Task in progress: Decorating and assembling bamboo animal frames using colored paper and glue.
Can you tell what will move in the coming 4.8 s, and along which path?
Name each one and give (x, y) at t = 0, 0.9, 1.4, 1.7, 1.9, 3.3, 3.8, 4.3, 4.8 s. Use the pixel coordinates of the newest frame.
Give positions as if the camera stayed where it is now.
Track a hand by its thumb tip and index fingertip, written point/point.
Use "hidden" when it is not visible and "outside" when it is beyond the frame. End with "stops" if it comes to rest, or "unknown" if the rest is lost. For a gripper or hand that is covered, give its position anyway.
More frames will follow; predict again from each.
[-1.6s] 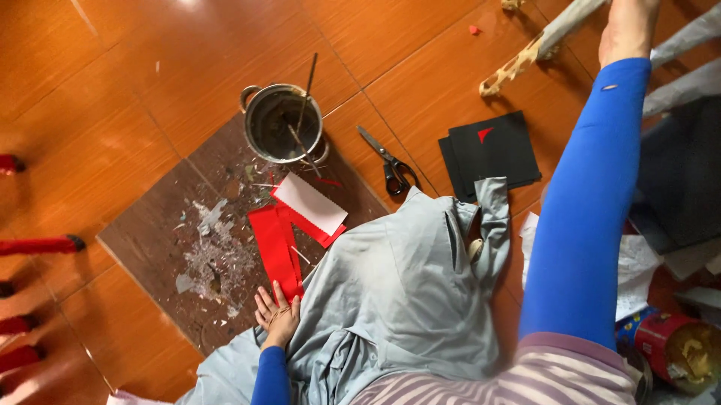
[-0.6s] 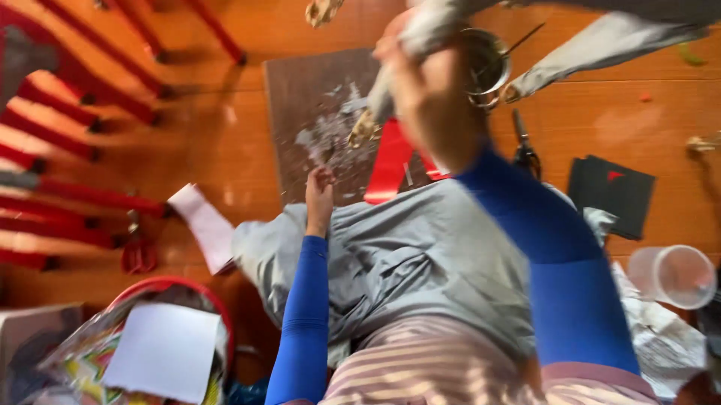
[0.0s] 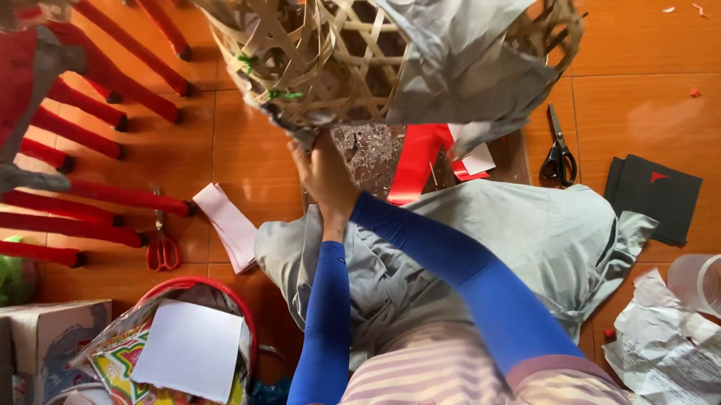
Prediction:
bamboo animal frame partly covered in grey paper: (406, 58) (414, 76) (393, 78) (402, 76) (407, 76) (429, 75) (405, 88) (381, 91) (354, 74)
left hand: (346, 177)/(329, 162) (348, 181)/(327, 167) (291, 100)/(292, 84) (287, 80)/(285, 66) (291, 74)/(288, 61) (340, 177)/(331, 172) (334, 173)/(327, 166) (337, 173)/(331, 172) (328, 181)/(315, 174)
right hand: (293, 145)/(296, 132) (467, 154)/(481, 134) (455, 146)/(464, 129) (456, 144)/(458, 139) (455, 141)/(455, 138) (461, 158)/(464, 154) (424, 100)/(422, 89) (416, 104)/(415, 91) (445, 137)/(445, 124)

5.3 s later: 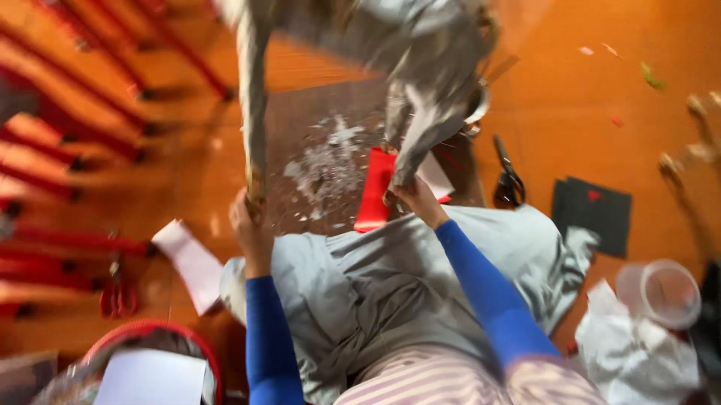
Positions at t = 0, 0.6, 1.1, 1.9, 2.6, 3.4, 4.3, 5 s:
bamboo animal frame partly covered in grey paper: (360, 28) (296, 97) (316, 139) (319, 101) (315, 121) stops
black paper sheet: hidden hidden hidden hidden hidden hidden (601, 203) (629, 134)
bundle of pale pink and red paper strips: (189, 263) (189, 263) (189, 274) (201, 291) (201, 291) (201, 291) (205, 284) (226, 297)
left hand: (264, 202)/(249, 192) (239, 270)/(222, 268) (221, 297)/(217, 303) (317, 199)/(330, 188) (401, 285)/(410, 296) (348, 286)/(349, 274) (233, 307)/(234, 298) unknown
right hand: (396, 189)/(394, 178) (323, 192)/(313, 197) (327, 380)/(315, 378) (579, 220)/(568, 227) (579, 211)/(587, 210) (568, 206)/(571, 214) (625, 224)/(624, 230) (480, 189)/(481, 180)

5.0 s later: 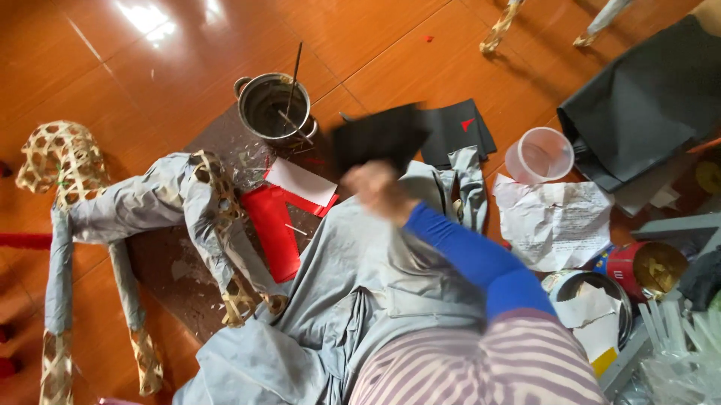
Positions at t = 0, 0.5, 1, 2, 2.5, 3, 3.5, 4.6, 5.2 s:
black paper sheet: (381, 137) (292, 241) (292, 241) (292, 241) (292, 241) (292, 241) (292, 241) (319, 199) (320, 302)
long pale pink paper strips with zigzag edges: hidden hidden (348, 300) (401, 324) stops
right hand: (360, 187)/(355, 181) (290, 386)/(246, 353) (392, 251)/(360, 248) (486, 360)/(462, 339) outside outside (343, 173)/(355, 180) (336, 188)/(343, 184) (346, 294)/(329, 296)

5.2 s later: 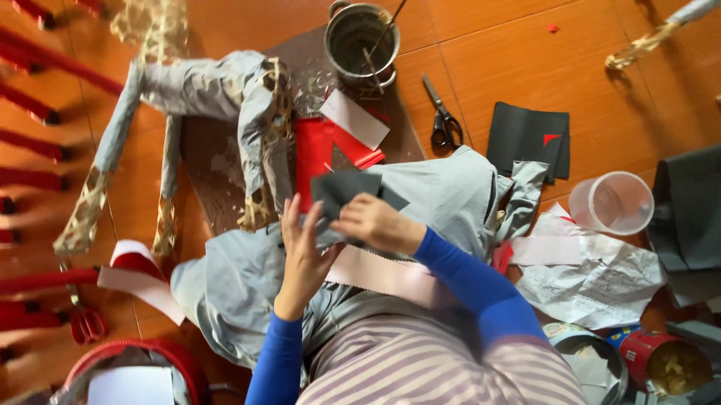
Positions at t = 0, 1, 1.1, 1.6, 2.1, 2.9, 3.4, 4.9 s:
black paper sheet: (349, 194) (327, 270) (325, 265) (321, 252) (317, 257) (350, 182) (348, 173) (382, 125)
black paper sheet: (383, 197) (436, 125) (441, 131) stops
stack of white paper sheets: (131, 387) (131, 387) (131, 387) (131, 387) (131, 387) (131, 387) outside (249, 356)
left hand: (341, 241)/(320, 205) (316, 262)/(311, 239) (314, 259)/(308, 238) (293, 266)/(279, 250) (273, 270)/(289, 264) (322, 275)/(334, 265) (146, 391)/(121, 399) (227, 362)/(229, 341)
right hand: (352, 227)/(337, 221) (407, 188)/(411, 173) (374, 230)/(366, 223) (345, 238)/(340, 226) (357, 228)/(354, 208) (369, 192)/(359, 168) (353, 200)/(347, 189) (293, 387)/(294, 376)

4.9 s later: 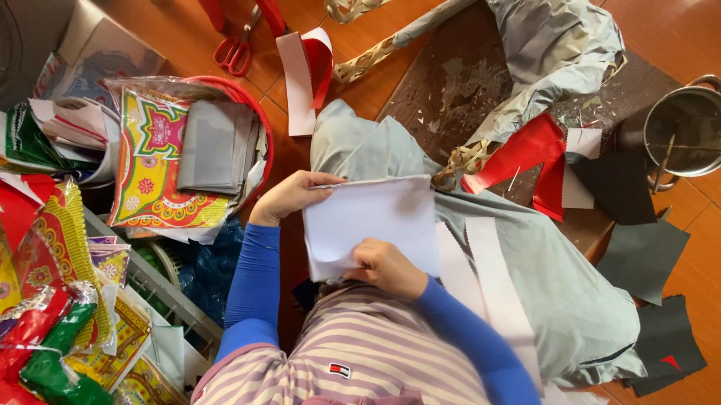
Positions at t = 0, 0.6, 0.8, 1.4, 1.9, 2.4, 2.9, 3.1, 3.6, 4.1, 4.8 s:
bamboo animal frame partly covered in grey paper: (552, 45) (552, 45) (552, 45) (552, 45) (632, 22) (636, 21) (624, 79) (635, 81) (632, 90) (634, 95) (647, 96)
stack of white paper sheets: (370, 225) (210, 134) stops
single white paper sheet: hidden (410, 232) (418, 214) (514, 172) (484, 165) (501, 171) (507, 166) (511, 167) (519, 159) (528, 151) (524, 148)
left hand: (331, 195)/(345, 183) (213, 155)/(207, 142) (361, 163)/(383, 158) (526, 122)/(538, 110) (537, 115)/(540, 104) (503, 173)/(505, 140) (503, 165)/(500, 165) (499, 176)/(502, 164) (495, 174)/(498, 164) (491, 144)/(501, 164) (493, 166)/(495, 172)
right hand: (353, 269)/(361, 265) (418, 230)/(413, 224) (437, 222)/(435, 212) (512, 184)/(547, 165) (514, 141)/(530, 132) (539, 156)/(515, 147) (482, 192)/(495, 191) (488, 196)/(497, 191) (482, 201)/(485, 189) (500, 168)/(519, 170) (487, 184)/(531, 162)

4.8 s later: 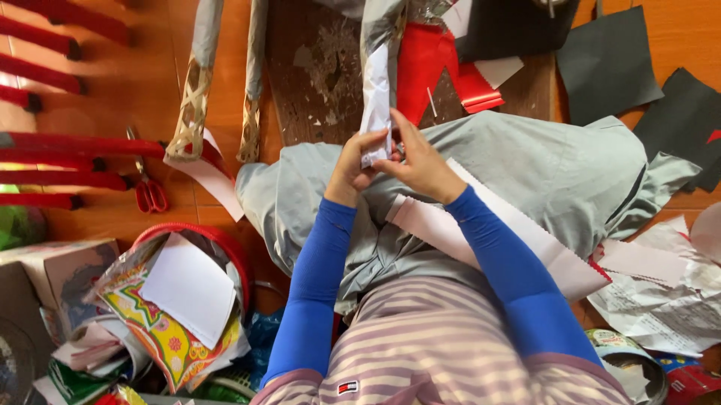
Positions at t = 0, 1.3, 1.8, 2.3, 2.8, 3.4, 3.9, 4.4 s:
bamboo animal frame partly covered in grey paper: (377, 13) outside (368, 29) stops
black paper sheet: (516, 28) (522, 40) (435, 145) (406, 153) (355, 147) (380, 154) (386, 148) (389, 144)
left hand: (383, 131)/(392, 132) (362, 113)/(389, 128) (404, 157)/(421, 152) (372, 172)/(379, 165) (334, 161)/(365, 162) (368, 153)/(358, 140) (367, 148)/(363, 140) (381, 137)/(382, 129)
right hand: (378, 159)/(393, 111) (504, 67)/(517, 60) (459, 179)/(439, 156) (437, 172)/(436, 157) (388, 176)/(382, 165) (376, 137)/(380, 128) (378, 132)/(380, 125) (371, 113)/(388, 87)

